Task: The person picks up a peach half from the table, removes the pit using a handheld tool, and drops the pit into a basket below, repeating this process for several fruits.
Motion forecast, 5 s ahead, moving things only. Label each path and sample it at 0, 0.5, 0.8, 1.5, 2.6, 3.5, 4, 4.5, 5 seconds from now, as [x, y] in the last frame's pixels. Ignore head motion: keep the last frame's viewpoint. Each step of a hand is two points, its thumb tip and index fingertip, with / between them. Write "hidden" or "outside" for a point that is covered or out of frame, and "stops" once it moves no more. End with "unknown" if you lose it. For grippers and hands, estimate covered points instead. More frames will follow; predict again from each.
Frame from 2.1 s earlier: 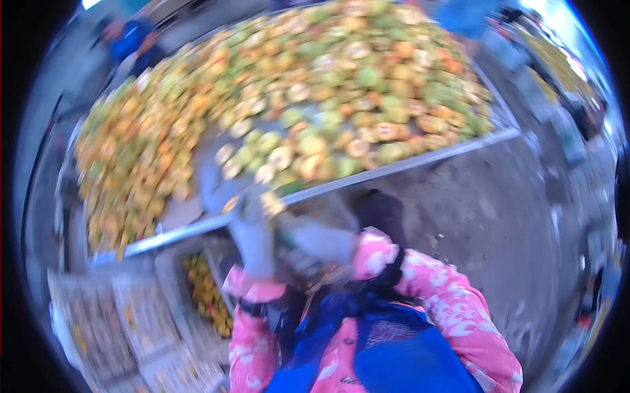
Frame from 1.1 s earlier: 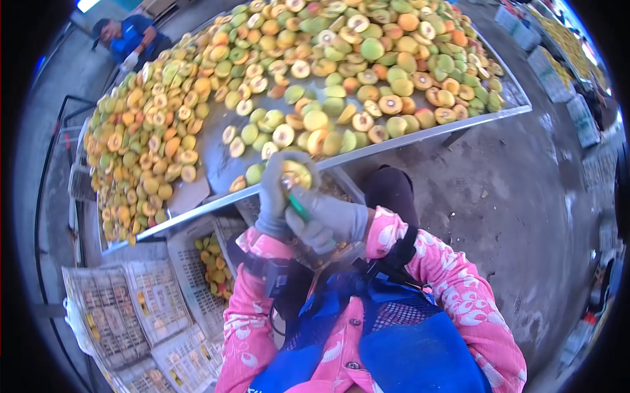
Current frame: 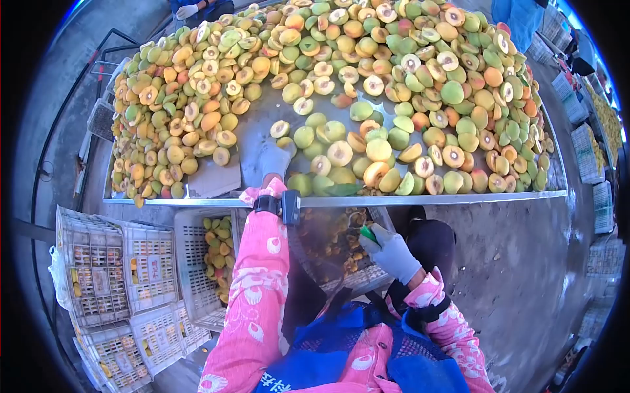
green-handled pitting tool: [368, 234] [326, 214] [323, 228] [336, 252] [327, 234] [333, 261] [351, 236] [348, 209] [346, 228]
yellow peach half: [285, 145] [318, 191] [317, 202] [223, 230] hidden hidden hidden hidden hidden
yellow-green peach half: [304, 137] [304, 137] [304, 137] [304, 137] [318, 213] [312, 214] hidden hidden hidden
yellow-green peach half: [315, 151] [315, 151] [315, 151] [315, 151] [315, 151] [315, 151] [318, 142] [313, 151] [346, 211]
left hand: [291, 144]/[273, 140] [330, 204]/[316, 182] [319, 208]/[313, 197] [214, 219]/[208, 212] [299, 213]/[313, 195] [288, 205]/[315, 202] [320, 141]/[308, 131] [319, 161]/[313, 143] [328, 195]/[349, 186]
right hand: [361, 239]/[366, 233] [325, 217]/[322, 215] [322, 232]/[319, 248] [340, 239]/[333, 266] [330, 240]/[321, 247] [341, 243]/[337, 281] [350, 230]/[348, 254] [346, 212]/[345, 231] [351, 231]/[338, 243]

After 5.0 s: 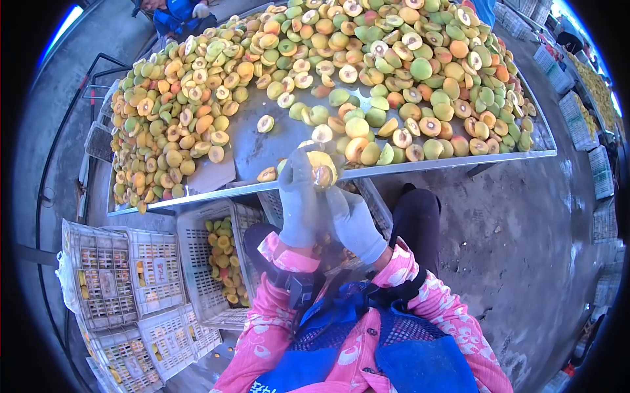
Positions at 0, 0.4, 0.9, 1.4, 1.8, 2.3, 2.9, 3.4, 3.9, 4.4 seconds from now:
green-handled pitting tool: [326, 188] [335, 207] [328, 221] [326, 197] [317, 207] [327, 237] [336, 200] [307, 191] [315, 208] [326, 223]
yellow-green peach half: [321, 168] [335, 181] hidden hidden hidden hidden hidden hidden hidden hidden
yellow peach half: hidden hidden hidden [287, 154] [311, 193] [277, 211] hidden hidden hidden hidden
yellow peach half: [305, 149] [305, 149] [305, 149] [305, 149] [305, 149] [305, 149] [302, 152] [295, 182] [308, 202] [322, 195]
left hand: [302, 152]/[324, 150] [324, 162]/[344, 163] [247, 143]/[238, 137] [286, 145]/[292, 144] [291, 172]/[312, 175] [262, 196]/[279, 195] [304, 147]/[295, 144] [273, 168]/[292, 157] [295, 178]/[317, 167] [311, 171]/[333, 176]
right hand: [329, 188]/[321, 204] [336, 188]/[340, 228] [327, 210]/[327, 235] [323, 201]/[327, 208] [318, 211]/[313, 220] [332, 218]/[332, 256] [335, 189]/[332, 213] [309, 195]/[309, 205] [317, 208]/[314, 234] [327, 205]/[326, 242]

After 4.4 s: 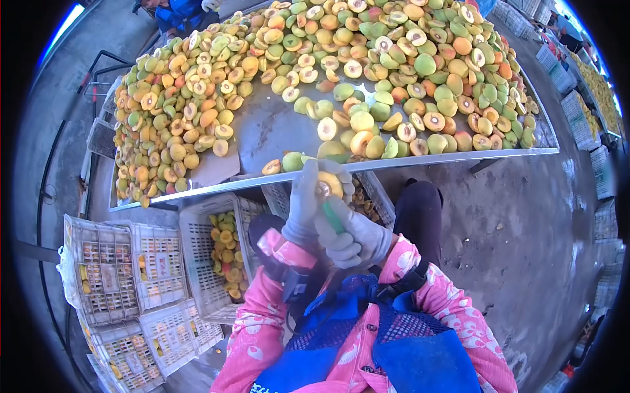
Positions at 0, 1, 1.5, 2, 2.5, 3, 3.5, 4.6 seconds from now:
green-handled pitting tool: [332, 214] [499, 124] [494, 109] [502, 116] [434, 161] [532, 131] [545, 133] hidden
yellow-green peach half: hidden hidden hidden hidden [444, 136] [322, 178] hidden hidden
orange-yellow peach half: hidden [352, 146] [346, 148] [348, 149] [338, 171] [324, 202] hidden hidden
left hand: [318, 161]/[339, 167] [357, 157]/[356, 155] [352, 143]/[349, 140] [352, 143]/[349, 139] [422, 147]/[424, 141] [311, 172]/[321, 165] [247, 228]/[250, 230] [222, 305]/[226, 305]
right hand: [333, 196]/[332, 232] [495, 125]/[499, 120] [494, 114]/[501, 113] [501, 121]/[503, 114] [441, 163]/[440, 150] [526, 130]/[534, 133] [542, 135]/[548, 132] [521, 129]/[522, 122]

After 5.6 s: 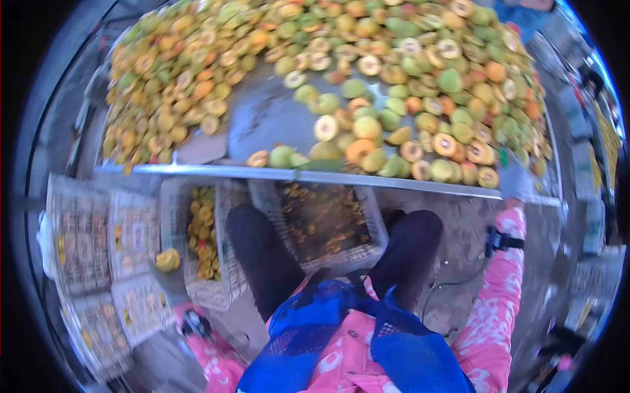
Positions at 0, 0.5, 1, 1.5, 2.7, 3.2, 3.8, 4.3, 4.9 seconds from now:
green-handled pitting tool: [503, 155] [524, 168] [395, 167] [325, 158] [335, 192] [395, 198] [347, 207] [339, 203] [333, 202]
yellow-green peach half: hidden hidden [382, 142] [269, 153] [311, 174] [348, 178] [336, 185] stops
left hand: [167, 259]/[156, 254] [258, 163]/[258, 150] [293, 156]/[291, 143] [247, 141]/[280, 136] [315, 167]/[313, 153] [357, 181]/[349, 159] [310, 165]/[333, 156] [318, 157]/[337, 158] [329, 159]/[338, 159]
right hand: [499, 159]/[501, 153] [511, 167]/[516, 160] [405, 127]/[382, 126] [311, 170]/[308, 169] [344, 200]/[358, 187] [397, 207]/[399, 198] [341, 209]/[345, 208] [330, 207]/[326, 208] [331, 200]/[327, 232]

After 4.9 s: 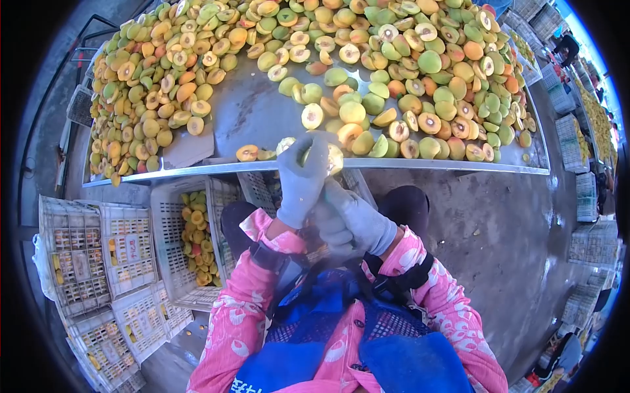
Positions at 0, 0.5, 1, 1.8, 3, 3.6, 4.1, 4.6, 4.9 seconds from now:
green-handled pitting tool: [330, 182] [331, 206] [339, 182] [322, 170] [325, 175] [321, 173] [323, 180] [320, 197] [315, 206]
yellow-green peach half: [331, 159] [189, 207] hidden hidden hidden hidden hidden hidden hidden
yellow peach half: [312, 116] [312, 116] [312, 117] [315, 150] [323, 157] [314, 163] [323, 168] [320, 165] [297, 175]
left hand: [322, 141]/[330, 140] [199, 184]/[192, 178] [316, 113]/[301, 106] [295, 136]/[316, 126] [305, 139]/[323, 134] [315, 145]/[327, 125] [327, 150]/[335, 148] [315, 138]/[328, 149] [279, 156]/[292, 155]
right hand: [328, 181]/[327, 213] [324, 207]/[334, 210] [335, 183]/[343, 187] [320, 173]/[323, 175] [328, 176]/[323, 182] [323, 178]/[320, 188] [327, 178]/[322, 211] [322, 176]/[321, 212] [315, 184]/[318, 223]

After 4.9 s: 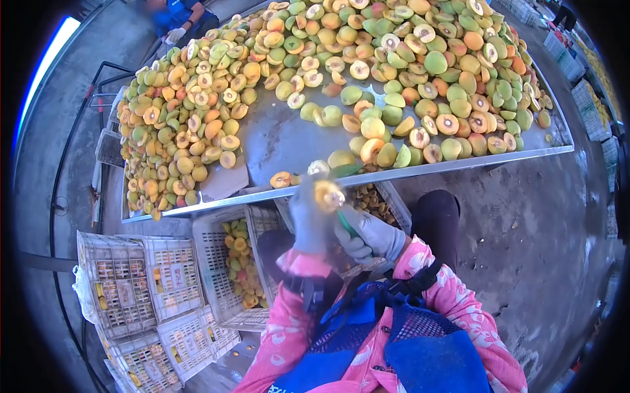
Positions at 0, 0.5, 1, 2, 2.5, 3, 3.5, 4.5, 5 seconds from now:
green-handled pitting tool: [345, 222] [362, 207] [338, 162] [330, 177] [337, 187] [347, 198] [350, 208] [332, 188] [330, 195]
yellow-green peach half: [332, 115] [332, 115] [327, 146] [326, 159] [333, 170] [346, 168] [219, 229] hidden hidden
yellow peach half: hidden hidden [319, 119] [319, 119] [319, 119] [319, 119] [319, 119] [326, 170] [323, 185]
left hand: [307, 180]/[320, 177] [323, 124]/[319, 101] [329, 153]/[317, 136] [316, 152]/[314, 146] [336, 147]/[343, 156] [336, 154]/[340, 160] [224, 206]/[219, 202] [314, 161]/[328, 156] [306, 165]/[327, 153]
right hand: [343, 202]/[350, 238] [356, 209]/[368, 209] [340, 174]/[339, 174] [327, 188]/[327, 192] [334, 186]/[333, 209] [346, 178]/[347, 211] [346, 212]/[356, 208] [333, 193]/[330, 192] [332, 198]/[333, 219]

